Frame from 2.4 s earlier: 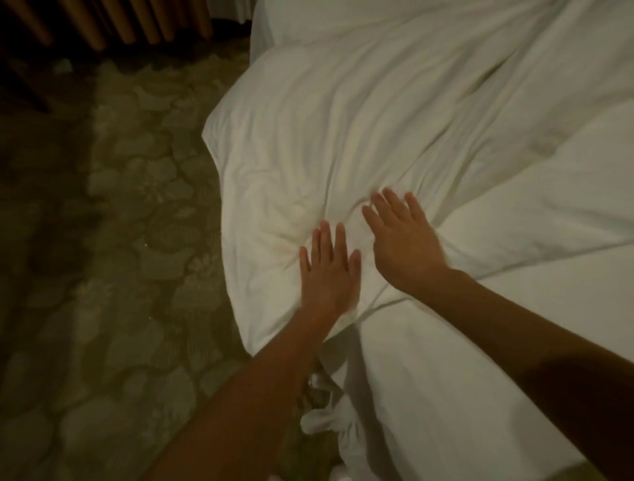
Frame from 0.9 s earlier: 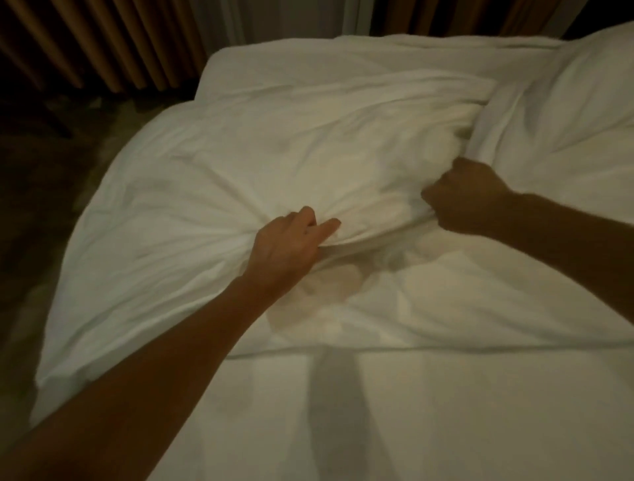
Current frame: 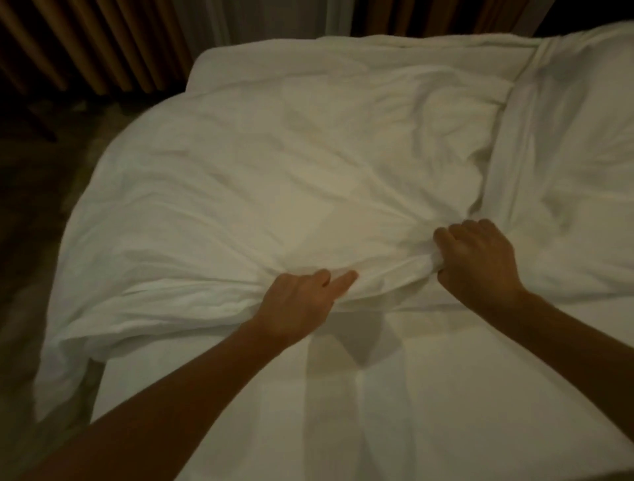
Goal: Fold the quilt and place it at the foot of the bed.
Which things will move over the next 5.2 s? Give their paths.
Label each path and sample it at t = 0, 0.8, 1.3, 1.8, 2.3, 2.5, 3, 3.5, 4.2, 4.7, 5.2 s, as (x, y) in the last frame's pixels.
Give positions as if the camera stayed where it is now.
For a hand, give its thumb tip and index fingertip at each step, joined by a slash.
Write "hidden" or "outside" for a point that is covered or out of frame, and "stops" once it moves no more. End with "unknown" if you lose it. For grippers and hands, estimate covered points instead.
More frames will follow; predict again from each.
white quilt: (381, 193) (405, 196) (434, 179) (475, 177) (516, 185) (518, 185) (555, 184) (601, 187) (631, 185) (598, 185) (597, 184)
left hand: (326, 291)/(352, 270) (351, 229)/(361, 222) (383, 241)/(369, 219) (463, 172)/(444, 153) (446, 196)/(422, 179) (446, 195)/(426, 176) (496, 210)/(468, 195) (564, 252)/(541, 225) (622, 257)/(590, 237) outside/(625, 169) (617, 208)/(589, 191)
right hand: (462, 266)/(454, 252) (415, 282)/(409, 266) (464, 200)/(491, 200) (570, 163)/(558, 162) outside outside/(632, 192) outside outside outside outside outside

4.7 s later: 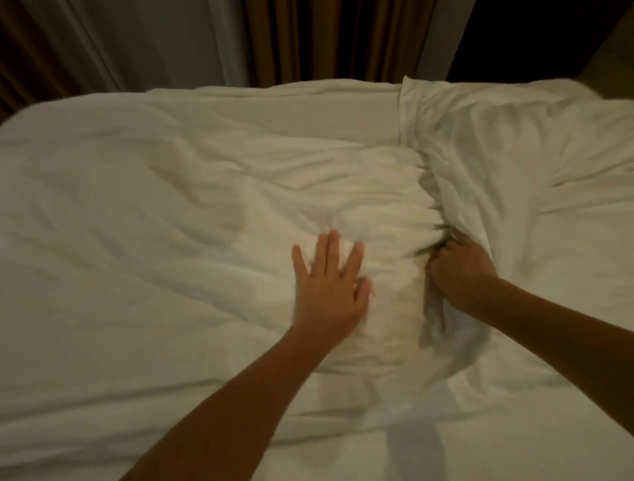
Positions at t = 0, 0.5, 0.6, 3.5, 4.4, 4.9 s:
white quilt: (337, 268) (349, 263) (357, 265) (539, 243) (605, 250) outside
left hand: (361, 283)/(355, 251) (366, 293)/(351, 269) (398, 293)/(393, 266) (577, 300)/(582, 277) (583, 312)/(568, 279) outside
right hand: (429, 282)/(437, 275) (508, 195)/(513, 171) (513, 202)/(518, 174) outside outside outside

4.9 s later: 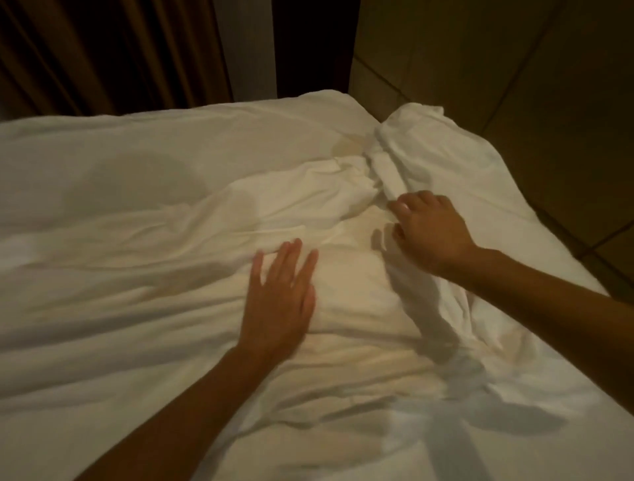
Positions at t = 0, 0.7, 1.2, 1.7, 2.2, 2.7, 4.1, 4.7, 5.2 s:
white quilt: (238, 307) (253, 290) (288, 252) (312, 240) (324, 231) (329, 227) (354, 224) (351, 227) (344, 229)
left hand: (304, 286)/(308, 252) (315, 319)/(313, 292) (347, 204)/(350, 177) (312, 170)/(314, 177) (294, 162)/(295, 167) (398, 181)/(396, 164) (384, 201)/(384, 184) (410, 173)/(409, 158) (393, 181)/(388, 167)
right hand: (390, 220)/(388, 202) (393, 272)/(405, 258) (389, 185)/(389, 170) (443, 151)/(447, 139) (405, 150)/(408, 146) (422, 123)/(430, 136) (433, 135)/(441, 132) (452, 140)/(463, 140) (398, 169)/(401, 158)

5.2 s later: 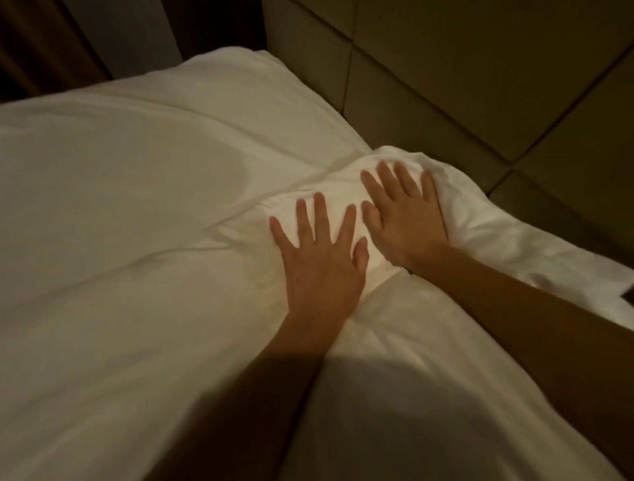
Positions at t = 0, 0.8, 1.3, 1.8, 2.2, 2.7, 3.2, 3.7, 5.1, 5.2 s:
white quilt: (282, 342) (274, 340) (276, 330) (277, 338) (277, 335) (278, 332) (285, 326) (288, 326) outside outside
left hand: (363, 239)/(349, 202) (363, 242)/(347, 205) (361, 241)/(349, 210) (361, 248)/(353, 212) (361, 249)/(352, 214) (358, 250)/(348, 213) (355, 249)/(344, 215) (350, 247)/(339, 214) outside outside
right hand: (368, 204)/(370, 174) (383, 164)/(386, 170) (356, 154)/(367, 143) (400, 136)/(411, 125) (358, 157)/(372, 164) (362, 156)/(390, 155) (376, 151)/(379, 130) (391, 163)/(394, 146) outside outside

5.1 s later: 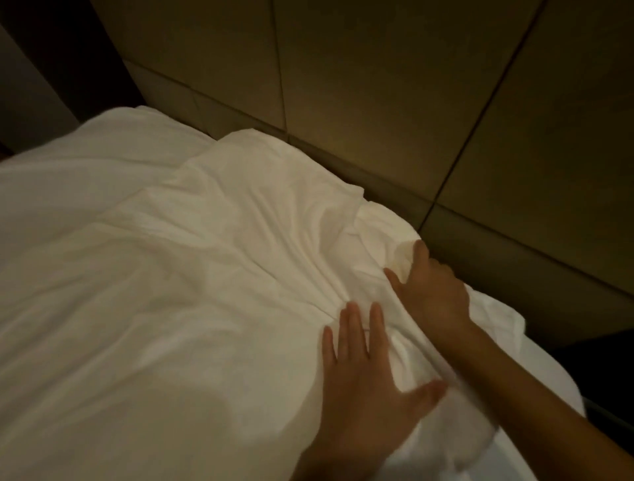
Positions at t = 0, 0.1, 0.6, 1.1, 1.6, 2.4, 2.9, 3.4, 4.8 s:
white quilt: (208, 317) (209, 322) (220, 322) (239, 314) (245, 322) (229, 324) (224, 304) (217, 313) (193, 248)
left hand: (448, 368)/(372, 296) (407, 361)/(366, 325) (422, 336)/(383, 312) (359, 295)/(344, 273) (449, 333)/(379, 277) (360, 301)/(348, 278) (318, 283)/(304, 257) (322, 282)/(308, 256) (219, 180)/(208, 162)
right hand: (385, 265)/(418, 241) (391, 268)/(414, 253) (430, 283)/(441, 261) (375, 274)/(377, 248) (444, 237)/(436, 232) (362, 279)/(358, 251) (344, 254)/(361, 227) (346, 248)/(365, 225) (206, 141)/(201, 121)

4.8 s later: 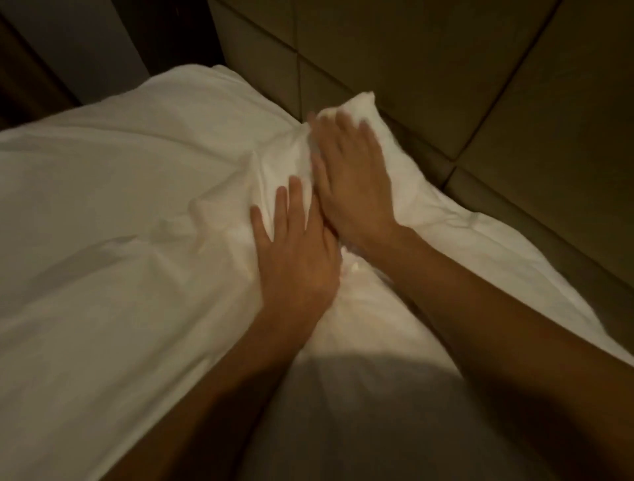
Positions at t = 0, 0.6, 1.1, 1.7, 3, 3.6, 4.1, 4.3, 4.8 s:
white quilt: (272, 322) (258, 329) (238, 361) (190, 388) (262, 336) (269, 399) (307, 420) (322, 411) (328, 440)
left hand: (332, 223)/(316, 184) (348, 252)/(330, 212) (224, 252)/(210, 216) (204, 278)/(192, 241) (264, 249)/(247, 229) (381, 343)/(354, 309) (408, 385)/(377, 336) (450, 411)/(429, 357) (469, 418)/(447, 364)
right hand: (322, 152)/(320, 116) (295, 192)/(298, 163) (255, 208)/(258, 171) (237, 238)/(237, 198) (303, 276)/(309, 241) (408, 333)/(403, 293) (435, 413)/(421, 361) (471, 372)/(455, 327) (544, 455)/(520, 393)

